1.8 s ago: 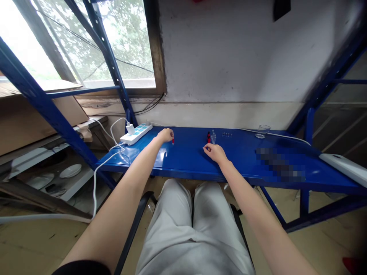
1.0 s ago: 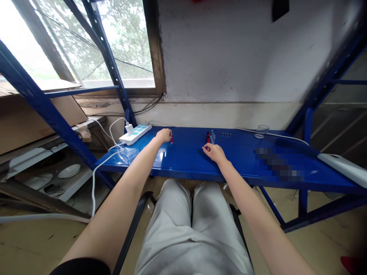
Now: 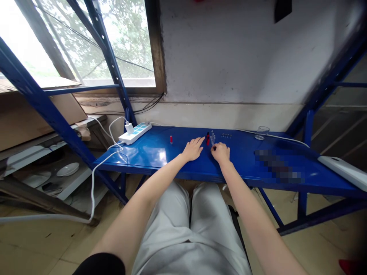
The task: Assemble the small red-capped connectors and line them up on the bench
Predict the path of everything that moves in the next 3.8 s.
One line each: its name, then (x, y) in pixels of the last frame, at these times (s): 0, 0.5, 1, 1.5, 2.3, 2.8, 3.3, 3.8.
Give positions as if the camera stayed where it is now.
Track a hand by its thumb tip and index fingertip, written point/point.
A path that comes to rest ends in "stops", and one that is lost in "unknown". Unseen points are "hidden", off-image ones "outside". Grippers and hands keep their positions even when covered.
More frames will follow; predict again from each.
red connector cap: (208, 142) (206, 142) (203, 143) (195, 141) stops
clear connector tube: hidden hidden hidden (212, 142) (204, 142) (200, 143) stops
left hand: (202, 147)/(205, 137) (207, 146)/(209, 139) (201, 144)/(202, 144) (193, 142)/(192, 142) (193, 143)/(192, 143) (193, 143)/(192, 143) (191, 141)/(191, 141) (193, 142)/(195, 138)
right hand: (213, 148)/(212, 149) (213, 148)/(211, 148) (212, 148)/(210, 146) (212, 148)/(210, 145) (207, 148)/(203, 148) (204, 150)/(200, 149) (203, 149)/(199, 149) (202, 150)/(197, 148)

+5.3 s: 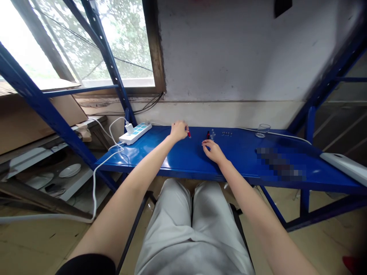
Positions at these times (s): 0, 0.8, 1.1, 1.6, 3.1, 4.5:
red connector cap: (189, 134) (175, 140) stops
left hand: (187, 132)/(188, 132) (173, 137)/(175, 137) (173, 136)/(175, 136) (174, 136)/(175, 136) (180, 129)/(180, 128) (205, 140)/(207, 140)
right hand: (204, 146)/(200, 146) (204, 146)/(201, 148) (204, 146)/(201, 148) (205, 146)/(201, 148) (209, 145)/(207, 147) (211, 144)/(211, 142)

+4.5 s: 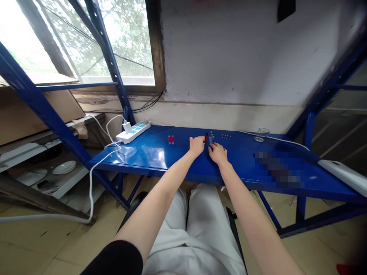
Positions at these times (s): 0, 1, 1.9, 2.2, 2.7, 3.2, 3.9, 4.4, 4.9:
black connector cap: hidden (194, 143) (197, 143) (199, 143) (205, 147) (204, 146) (201, 143) stops
left hand: (203, 142)/(205, 142) (195, 145)/(194, 144) (194, 144)/(193, 144) (195, 144)/(195, 142) (205, 152)/(203, 138) (203, 154)/(201, 137) (198, 144)/(199, 142) stops
right hand: (209, 147)/(209, 144) (206, 146)/(207, 143) (212, 141)/(210, 142) (211, 140)/(210, 142) (214, 140)/(211, 143) (209, 148)/(207, 140) (204, 147)/(203, 144) stops

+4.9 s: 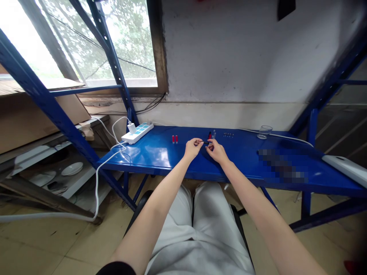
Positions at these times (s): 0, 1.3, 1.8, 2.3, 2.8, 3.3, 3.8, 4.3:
black connector cap: (205, 142) (180, 139) stops
left hand: (202, 142)/(202, 141) (179, 136)/(181, 136) (178, 136)/(180, 136) (179, 136)/(181, 136) (181, 135)/(181, 135) (203, 137)/(206, 129) (210, 140)/(211, 131) (207, 139)/(209, 138)
right hand: (207, 147)/(207, 141) (207, 146)/(207, 140) (207, 146)/(207, 140) (207, 146)/(207, 140) (208, 145)/(208, 140) (223, 141)/(223, 138) (222, 142)/(221, 139) (221, 143)/(219, 139)

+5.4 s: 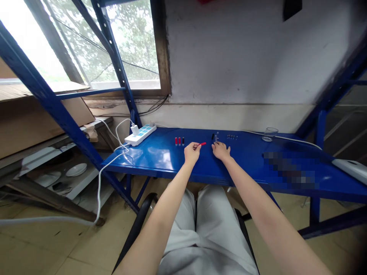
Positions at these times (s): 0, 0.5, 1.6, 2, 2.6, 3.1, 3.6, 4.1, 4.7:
red connector cap: (203, 144) (203, 144) (208, 146) (211, 144) (188, 141) stops
left hand: (200, 146)/(200, 145) (199, 146)/(199, 146) (204, 147)/(204, 146) (208, 144)/(208, 143) (188, 137)/(188, 137) (187, 138)/(187, 138) (188, 137)/(188, 136) (201, 141)/(202, 142) (201, 147)/(203, 148)
right hand: (213, 145)/(212, 144) (217, 142)/(216, 142) (212, 142)/(212, 144) (215, 142)/(212, 142) (214, 143)/(211, 141) (213, 143)/(211, 141) (214, 143)/(211, 142) (220, 142)/(220, 140) (213, 139)/(218, 138)

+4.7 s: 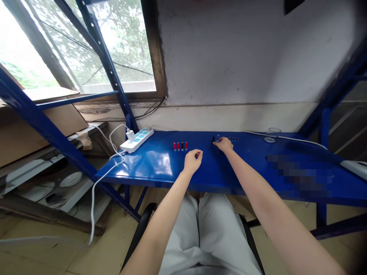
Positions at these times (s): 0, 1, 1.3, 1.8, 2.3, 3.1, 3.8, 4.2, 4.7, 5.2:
black connector cap: (213, 140) (209, 146) (207, 149) (204, 151) (201, 148) (203, 148) (207, 148) (205, 151) (205, 151) (199, 146)
left hand: (201, 153)/(204, 153) (202, 152)/(203, 142) (202, 153)/(205, 146) (203, 154)/(203, 152) (197, 149)/(197, 147) (199, 150)/(200, 147) (204, 155)/(205, 146) (203, 154)/(203, 150) (202, 153)/(203, 149) (181, 147)/(185, 147)
right hand: (213, 143)/(218, 141) (208, 146)/(209, 149) (207, 150)/(207, 151) (206, 152)/(204, 151) (208, 149)/(207, 150) (209, 152)/(206, 150) (209, 153)/(209, 145) (208, 154)/(206, 146) (206, 153)/(206, 149) (197, 150)/(198, 148)

